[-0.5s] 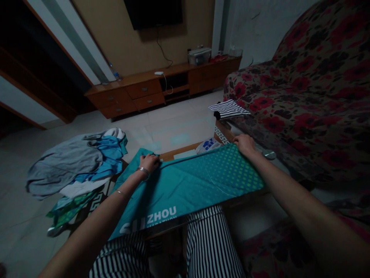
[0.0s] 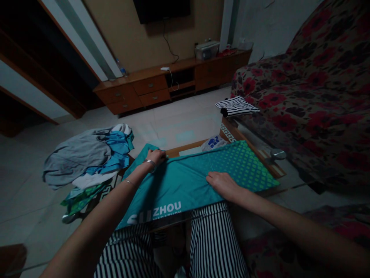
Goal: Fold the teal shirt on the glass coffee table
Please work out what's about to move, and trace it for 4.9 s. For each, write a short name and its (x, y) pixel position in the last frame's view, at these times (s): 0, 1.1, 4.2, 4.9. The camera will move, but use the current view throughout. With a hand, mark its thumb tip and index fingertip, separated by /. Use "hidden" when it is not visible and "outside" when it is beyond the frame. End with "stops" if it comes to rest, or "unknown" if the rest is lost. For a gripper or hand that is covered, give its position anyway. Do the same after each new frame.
teal Suzhou Marathon T-shirt: (191, 182) (190, 183) (172, 118) (180, 147)
left hand: (164, 159)/(164, 159) (131, 171)/(132, 172) (105, 135)/(114, 134) (128, 206)/(136, 192)
right hand: (211, 184)/(210, 186) (251, 156)/(251, 155) (232, 111)/(226, 111) (255, 150)/(249, 151)

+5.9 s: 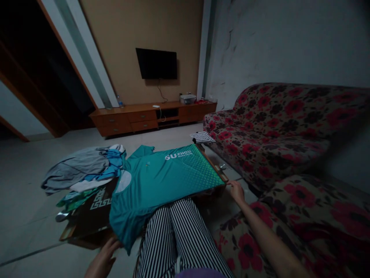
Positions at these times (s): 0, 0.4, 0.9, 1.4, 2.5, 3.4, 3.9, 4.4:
left hand: (113, 258)/(122, 243) (122, 219)/(128, 214) (131, 201)/(130, 193) (134, 180)/(133, 176) (151, 150)/(149, 148) (150, 149)/(148, 148) stops
right hand: (233, 187)/(226, 184) (220, 181)/(222, 181) (225, 182)/(225, 184) (227, 180)/(227, 183) (196, 143)/(197, 146) (195, 146)/(197, 144) (198, 144)/(198, 145) (197, 143)/(199, 143)

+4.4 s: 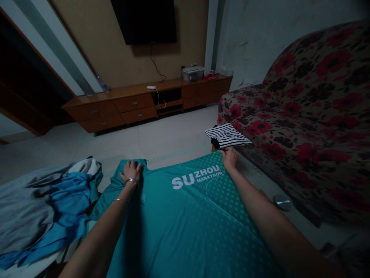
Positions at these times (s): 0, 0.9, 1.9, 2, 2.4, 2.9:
left hand: (139, 164)/(134, 161) (158, 185)/(156, 172) (156, 266)/(153, 239) (154, 269)/(152, 242) outside outside
right hand: (224, 152)/(227, 150) (201, 170)/(203, 161) (264, 226)/(260, 209) (282, 226)/(279, 210) outside/(262, 272) outside

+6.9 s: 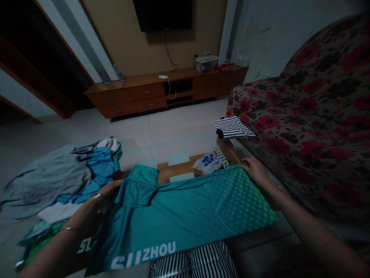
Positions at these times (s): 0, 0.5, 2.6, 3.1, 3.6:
teal Suzhou Marathon T-shirt: (185, 215) (186, 214) (189, 213) (186, 212) (185, 206)
right hand: (241, 165)/(241, 162) (234, 185)/(231, 182) (235, 186)/(232, 183) (237, 185)/(232, 181) (232, 175)/(231, 166)

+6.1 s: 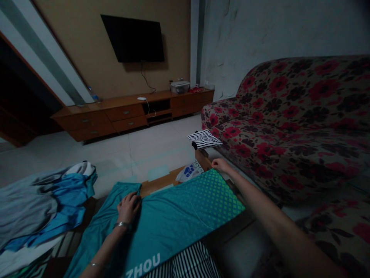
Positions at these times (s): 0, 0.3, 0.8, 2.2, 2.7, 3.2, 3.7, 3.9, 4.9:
teal Suzhou Marathon T-shirt: (166, 219) (166, 219) (165, 217) (169, 232) (168, 232) (168, 228) (174, 224) (174, 224) (165, 228)
left hand: (138, 201)/(140, 199) (138, 201)/(141, 199) (137, 200)/(137, 195) (130, 259)/(120, 243) outside outside (110, 266)/(103, 248) (104, 259)/(103, 244) (110, 258)/(105, 240)
right hand: (213, 167)/(213, 167) (215, 170)/(215, 170) (213, 166)/(212, 165) (221, 201)/(218, 191) (222, 205)/(218, 195) (222, 204)/(218, 195) (225, 206)/(219, 196) (179, 190)/(179, 186) (116, 197)/(116, 195)

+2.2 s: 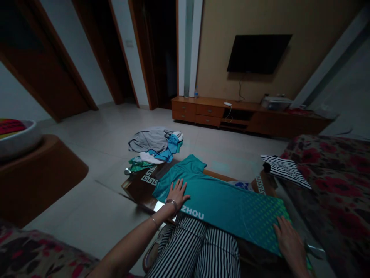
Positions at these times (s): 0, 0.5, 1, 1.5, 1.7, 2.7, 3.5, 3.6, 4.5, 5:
teal Suzhou Marathon T-shirt: (217, 205) (215, 204) (214, 203) (215, 206) (215, 206) (205, 203) stops
left hand: (190, 195)/(187, 183) (162, 181)/(161, 178) (164, 176)/(164, 175) (180, 189)/(180, 178) (180, 183)/(180, 176) stops
right hand: (277, 228)/(277, 219) (277, 232)/(276, 222) (277, 232)/(276, 222) (281, 237)/(276, 224) (239, 185)/(239, 183) (191, 159)/(191, 157) (193, 154)/(195, 156) (193, 156)/(193, 155) (192, 158)/(192, 156) (192, 161)/(197, 157)

